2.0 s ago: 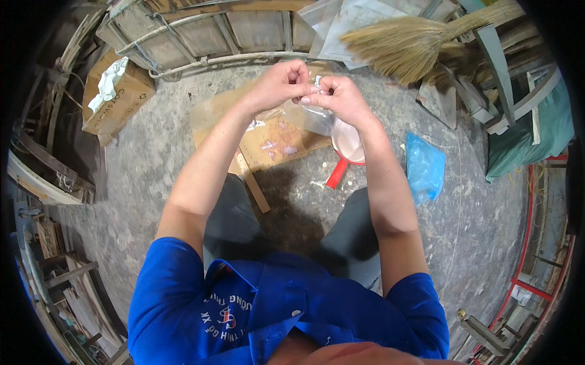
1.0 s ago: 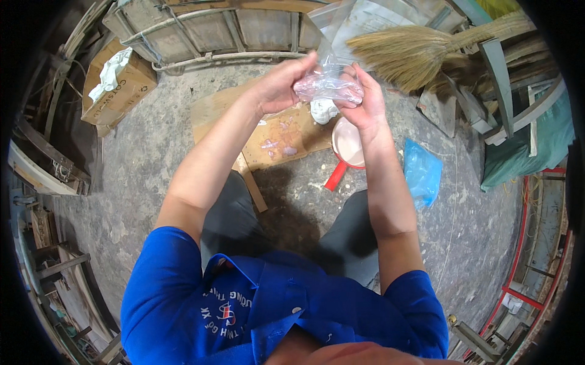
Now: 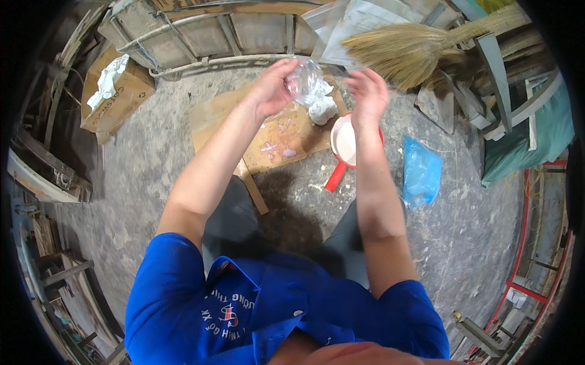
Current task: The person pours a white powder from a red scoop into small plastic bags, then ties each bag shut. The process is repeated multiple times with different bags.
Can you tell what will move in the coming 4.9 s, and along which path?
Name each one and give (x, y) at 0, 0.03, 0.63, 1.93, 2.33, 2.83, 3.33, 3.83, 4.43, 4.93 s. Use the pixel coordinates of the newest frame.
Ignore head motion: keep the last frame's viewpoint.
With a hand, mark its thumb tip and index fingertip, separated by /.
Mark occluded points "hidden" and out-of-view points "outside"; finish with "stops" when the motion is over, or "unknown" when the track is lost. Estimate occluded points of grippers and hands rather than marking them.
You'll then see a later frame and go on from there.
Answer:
small clear plastic bag: (306, 81) (296, 79) (272, 66) (301, 80) (301, 79) (298, 78) (301, 75) (304, 74) (302, 76) (309, 77)
red plastic scoop: (347, 144) (347, 144) (351, 121) (288, 38) (280, 39) (276, 38) (281, 34) (288, 33) (273, 39) (281, 40)
left hand: (291, 60)/(298, 62) (282, 58)/(290, 60) (260, 50)/(267, 51) (284, 66)/(292, 66) (281, 65)/(289, 63) (278, 64)/(286, 61) (281, 64)/(291, 62) (291, 63)/(297, 61) (288, 62)/(297, 64) (297, 62)/(308, 64)
right hand: (359, 83)/(359, 76) (370, 85)/(371, 79) (334, 144)/(334, 143) (343, 97)/(355, 73) (339, 97)/(347, 73) (336, 96)/(347, 71) (340, 94)/(348, 70) (346, 94)/(355, 71) (342, 95)/(347, 71) (349, 97)/(352, 72)

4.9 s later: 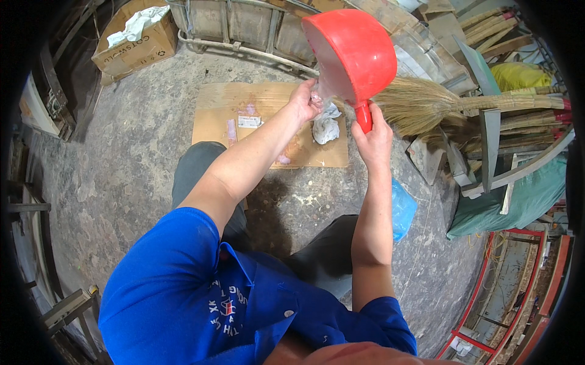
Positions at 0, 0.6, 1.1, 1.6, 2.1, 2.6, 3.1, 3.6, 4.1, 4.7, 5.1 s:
small clear plastic bag: (322, 94) (320, 92) (313, 89) (309, 88) (304, 86) (306, 88) (306, 88) (308, 88) (307, 88) (308, 85) (303, 83)
red plastic scoop: (352, 58) (350, 57) (342, 52) (335, 50) (328, 48) (331, 50) (332, 51) (333, 50) (334, 51) (350, 55) (348, 58)
left hand: (316, 78)/(325, 83) (313, 78)/(322, 82) (307, 77)/(314, 79) (301, 75)/(308, 77) (297, 74)/(302, 77) (302, 76)/(307, 77) (302, 77)/(306, 75) (303, 76)/(308, 74) (303, 76)/(307, 75) (301, 67)/(305, 68) (297, 64)/(301, 66)
right hand: (359, 122)/(368, 101) (358, 120)/(367, 101) (354, 118)/(363, 96) (350, 118)/(360, 94) (347, 116)/(355, 92) (350, 117)/(359, 93) (351, 117)/(360, 93) (352, 118)/(361, 94) (352, 118)/(361, 95) (345, 115)/(359, 96) (338, 115)/(344, 102)

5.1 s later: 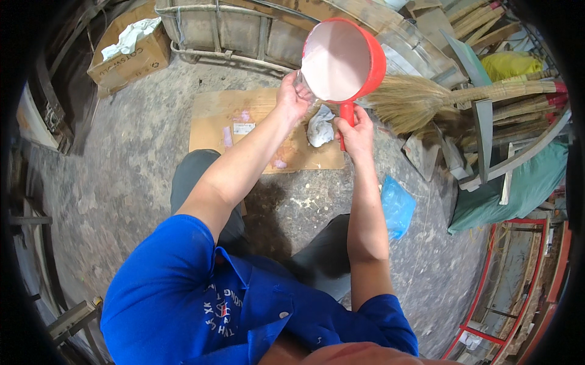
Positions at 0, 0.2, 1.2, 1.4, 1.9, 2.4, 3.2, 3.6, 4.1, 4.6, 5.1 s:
small clear plastic bag: (303, 89) (307, 92) (321, 118) (323, 122) (312, 125) (311, 122) (321, 132) (317, 124) (329, 134) (322, 128) (337, 133)
red plastic scoop: (343, 63) (345, 67) (362, 119) (364, 152) (361, 175) stops
left hand: (297, 71)/(301, 74) (304, 72)/(308, 74) (323, 98)/(325, 104) (323, 100)/(324, 105) (319, 102)/(316, 106) (322, 100)/(322, 104) (309, 114)/(312, 115) (318, 104)/(319, 104) (331, 124)/(331, 121) (327, 111)/(334, 123) (338, 107)/(350, 109)
right hand: (337, 119)/(343, 107) (338, 119)/(343, 110) (356, 136)/(353, 132) (350, 153)/(348, 152) (302, 165)/(291, 167) (328, 124)/(320, 127) (342, 133)/(340, 130) (336, 121)/(336, 115) (331, 126)/(327, 118) (339, 110)/(339, 107) (342, 125)/(341, 124)

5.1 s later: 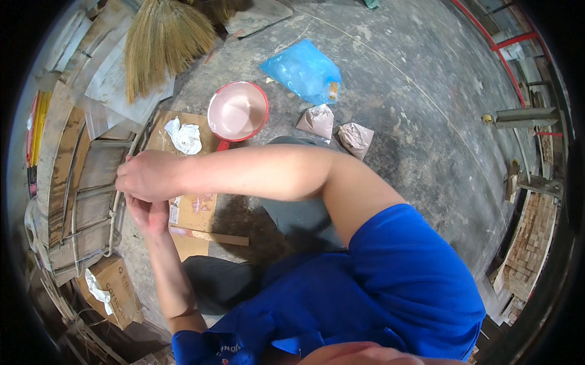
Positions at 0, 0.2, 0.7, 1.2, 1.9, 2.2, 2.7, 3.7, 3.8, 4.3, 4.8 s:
small clear plastic bag: (157, 175) (160, 168) (165, 167) (169, 180) (173, 189) (175, 187) (158, 196) (159, 198) (159, 199) (158, 200) (173, 198)
thin rubber band: hidden hidden hidden hidden (338, 95) (331, 85) (146, 150) hidden hidden hidden hidden
left hand: (127, 182)/(133, 160) (137, 171)/(142, 173) (140, 170)/(142, 166) (121, 178)/(131, 186) (125, 177)/(136, 190) (127, 172)/(136, 182) (115, 177)/(125, 189) (113, 178)/(122, 186) (114, 179)/(122, 187) (110, 186)/(115, 184) (134, 217)/(130, 194)
right hand: (136, 193)/(138, 190) (228, 99)/(220, 92) (332, 96)/(337, 101) (335, 90)/(336, 89) (336, 88)/(338, 92) (340, 71)/(337, 71) (144, 148)/(142, 144) (158, 209)/(147, 196) (157, 209)/(148, 195) (156, 208)/(148, 194) (166, 204)/(154, 197)

